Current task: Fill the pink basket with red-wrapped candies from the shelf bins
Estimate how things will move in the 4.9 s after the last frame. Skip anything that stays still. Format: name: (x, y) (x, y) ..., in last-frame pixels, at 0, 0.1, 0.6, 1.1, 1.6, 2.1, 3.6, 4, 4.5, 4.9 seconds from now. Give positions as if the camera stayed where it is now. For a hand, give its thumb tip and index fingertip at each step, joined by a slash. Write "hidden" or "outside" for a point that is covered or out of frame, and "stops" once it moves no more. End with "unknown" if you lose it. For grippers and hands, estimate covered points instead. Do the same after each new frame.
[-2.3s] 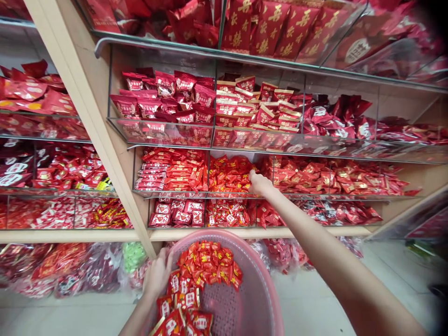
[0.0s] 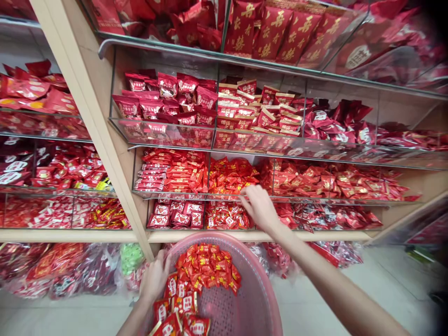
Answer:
small red and gold candy: hidden hidden hidden (251, 180) (228, 246) (223, 259) hidden hidden hidden hidden
right hand: (242, 199)/(240, 198) (248, 188)/(243, 185) (253, 185)/(244, 186) (254, 184)/(248, 178) (231, 251)/(225, 242) (228, 262)/(221, 254) (229, 223)/(227, 222) (239, 185)/(238, 185) (237, 186)/(236, 189) (241, 179)/(241, 182)

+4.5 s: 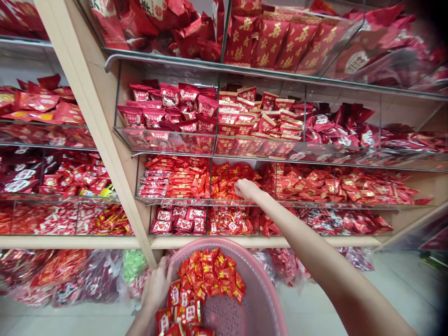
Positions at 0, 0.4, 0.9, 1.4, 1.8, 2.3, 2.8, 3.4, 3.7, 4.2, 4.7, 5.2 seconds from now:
pink plastic basket: (220, 295) (219, 300) (218, 303) (216, 305) (216, 306) (217, 305) (217, 301) (220, 296) (220, 299) (220, 301) stops
small red and gold candy: hidden (244, 185) (237, 250) (239, 271) (238, 283) hidden hidden hidden hidden hidden hidden hidden
small red and gold candy: hidden hidden hidden hidden hidden hidden hidden hidden hidden hidden (248, 193) (239, 271)
right hand: (239, 191)/(238, 194) (243, 184)/(243, 186) (244, 252)/(245, 256) (246, 274)/(241, 273) (246, 282)/(238, 279) (245, 284)/(237, 283) (246, 281)/(240, 274) (236, 186)/(235, 180) (230, 187)/(236, 177) (230, 189)/(235, 177) (241, 196)/(246, 190) (243, 275)/(241, 269)

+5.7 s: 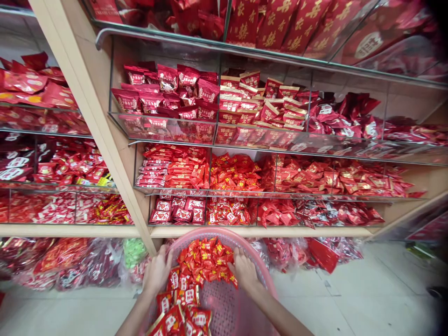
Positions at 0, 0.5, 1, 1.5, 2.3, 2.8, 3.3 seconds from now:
pink plastic basket: (214, 287) (215, 288) (216, 287) (215, 287) (214, 288) (209, 289) (216, 297)
left hand: (172, 251)/(170, 250) (172, 251)/(170, 251) (171, 251)/(170, 250) (171, 251)/(170, 250) (171, 251)/(170, 251) (171, 256)/(171, 256) (170, 270)/(172, 264)

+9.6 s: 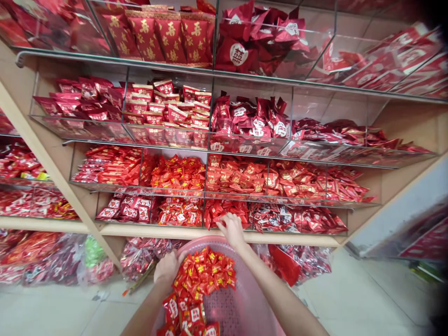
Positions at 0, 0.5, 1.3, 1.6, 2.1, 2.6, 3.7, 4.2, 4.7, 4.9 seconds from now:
pink plastic basket: (217, 293) (215, 298) (216, 304) (217, 301) (219, 294) (219, 293) (215, 303) (215, 301) stops
red candy packet: hidden (210, 216) (213, 300) (211, 303) stops
right hand: (220, 222)/(221, 222) (212, 212)/(211, 215) (216, 284)/(222, 289) (214, 287)/(220, 292) (215, 286)/(220, 293) (223, 209)/(224, 209) (228, 292)/(232, 292) (224, 288)/(228, 288) (229, 279)/(231, 281) (222, 261)/(225, 265)

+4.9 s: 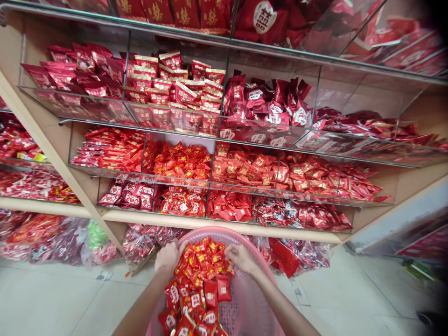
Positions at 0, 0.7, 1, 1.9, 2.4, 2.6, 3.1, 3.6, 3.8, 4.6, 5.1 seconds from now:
pink plastic basket: (215, 287) (215, 286) (215, 289) (214, 290) (214, 288) (214, 287) (217, 280) (219, 279) (219, 278) (217, 283) (214, 287)
red candy packet: hidden (225, 222) (226, 226) (239, 286) (236, 287) (237, 286) stops
red candy packet: hidden hidden hidden hidden hidden hidden (239, 214) (242, 216) (242, 215) (245, 218) (238, 274)
right hand: (224, 251)/(227, 255) (225, 218)/(228, 222) (230, 239)/(233, 243) (245, 297)/(248, 293) (246, 297)/(244, 291) (245, 296)/(243, 293) (246, 217)/(242, 217) (251, 219)/(246, 216) (250, 218)/(246, 218) (256, 217)/(251, 217) (243, 266)/(244, 269)

